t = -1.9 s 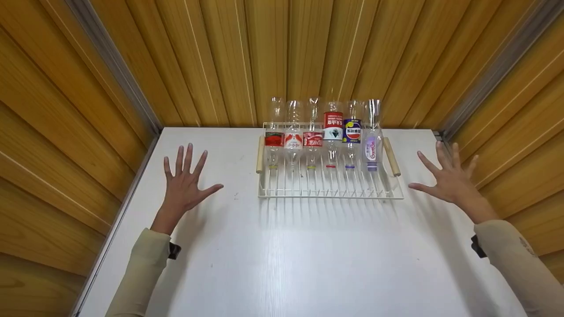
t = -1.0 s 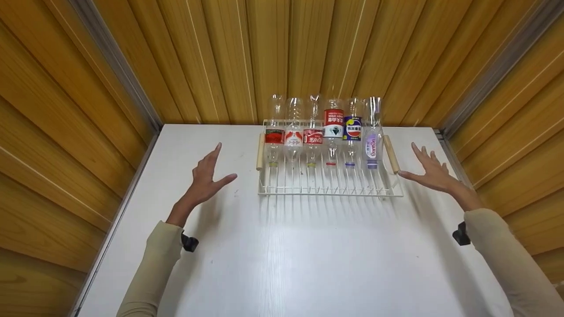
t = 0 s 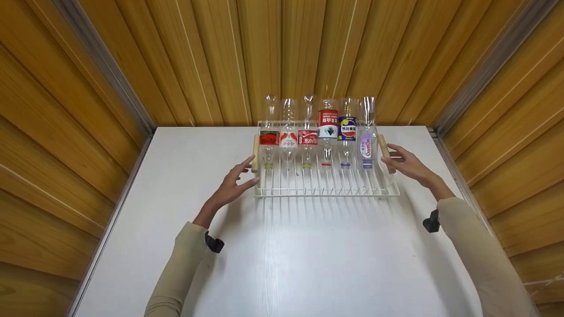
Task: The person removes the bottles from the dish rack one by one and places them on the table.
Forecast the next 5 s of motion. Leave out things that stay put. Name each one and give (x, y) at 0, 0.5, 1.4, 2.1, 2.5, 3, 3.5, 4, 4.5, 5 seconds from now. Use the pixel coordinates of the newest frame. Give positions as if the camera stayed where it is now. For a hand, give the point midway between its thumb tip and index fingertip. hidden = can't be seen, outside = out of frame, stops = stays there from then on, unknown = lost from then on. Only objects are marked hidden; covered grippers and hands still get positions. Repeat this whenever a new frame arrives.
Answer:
clear bottle with purple label: (368, 134) (368, 134) (367, 134) (368, 132) (371, 127) (374, 126) (369, 126) (362, 132) (355, 143) (346, 154)
right hand: (390, 154) (387, 148) (376, 135) (375, 136) (380, 132) (380, 130) (375, 132) (370, 136) (363, 144) (356, 154)

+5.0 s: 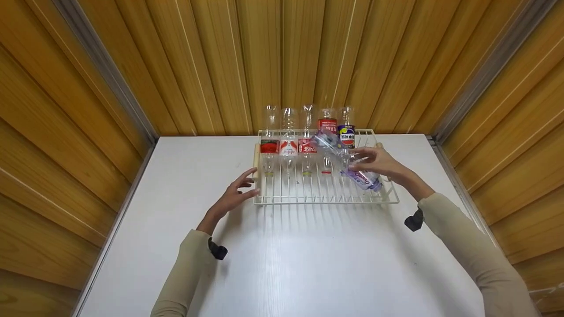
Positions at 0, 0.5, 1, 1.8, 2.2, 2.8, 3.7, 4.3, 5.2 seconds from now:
clear bottle with purple label: (345, 163) (338, 174) (333, 180) (326, 184) (321, 187) (319, 187) (292, 179) (258, 148) (234, 146)
left hand: (261, 182) (263, 182) (265, 176) (298, 182) (302, 189) (303, 194) (273, 183) (247, 170) (242, 166)
right hand: (355, 163) (346, 175) (341, 182) (334, 187) (329, 190) (330, 190) (374, 162) (391, 159) (391, 166)

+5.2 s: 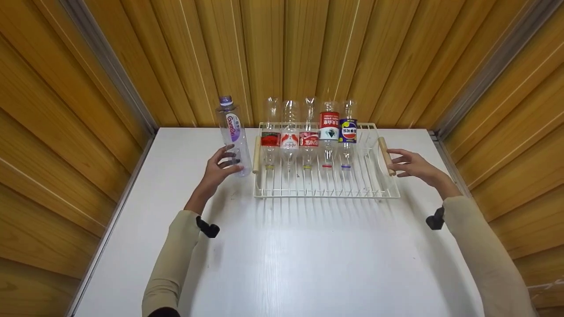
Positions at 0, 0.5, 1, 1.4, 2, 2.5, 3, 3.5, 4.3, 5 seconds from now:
left hand: (242, 158) (242, 157) (246, 158) (249, 159) (249, 155) (246, 158) (237, 166) (239, 168) (262, 173) (262, 174)
right hand: (392, 161) (392, 161) (392, 162) (393, 162) (393, 163) (392, 163) (392, 162) (392, 162) (393, 162) (374, 140)

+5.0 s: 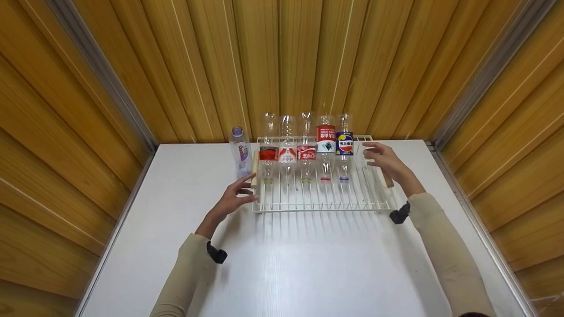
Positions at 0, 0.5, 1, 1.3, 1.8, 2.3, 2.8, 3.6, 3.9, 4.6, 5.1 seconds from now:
clear Pepsi bottle with blue label: (345, 148) (345, 148) (345, 148) (344, 148) (346, 149) (350, 145) (347, 141) (332, 146) (328, 151) (313, 176) (313, 180)
right hand: (371, 151) (358, 160) (354, 164) (354, 165) (354, 167) (357, 163) (353, 162) (348, 163) (347, 165) (342, 173) (342, 177)

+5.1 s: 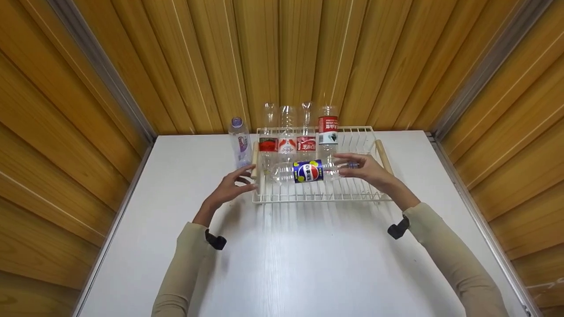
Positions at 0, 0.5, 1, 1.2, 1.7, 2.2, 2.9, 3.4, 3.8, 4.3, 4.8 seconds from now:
clear Pepsi bottle with blue label: (313, 171) (311, 177) (308, 185) (307, 187) (307, 188) (290, 183) (245, 160) (221, 159) (214, 160) (222, 160) (220, 156)
left hand: (261, 178) (267, 174) (284, 192) (287, 195) (286, 197) (272, 194) (237, 180) (230, 182) (225, 180) (227, 178) (227, 173)
right hand: (342, 167) (340, 172) (338, 178) (337, 180) (337, 180) (359, 166) (393, 159) (396, 164) (393, 168) stops

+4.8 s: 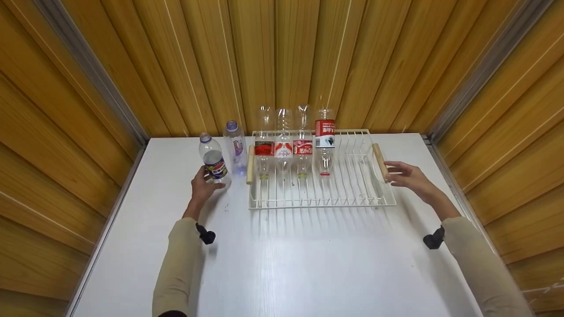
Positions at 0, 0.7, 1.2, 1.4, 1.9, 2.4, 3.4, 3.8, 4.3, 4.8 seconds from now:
left hand: (222, 177) (224, 170) (222, 169) (216, 171) (218, 181) (248, 183) (257, 184) stops
right hand: (391, 173) (390, 173) (391, 173) (390, 172) (390, 173) (390, 172) (391, 172) (394, 169) (388, 155) (363, 151)

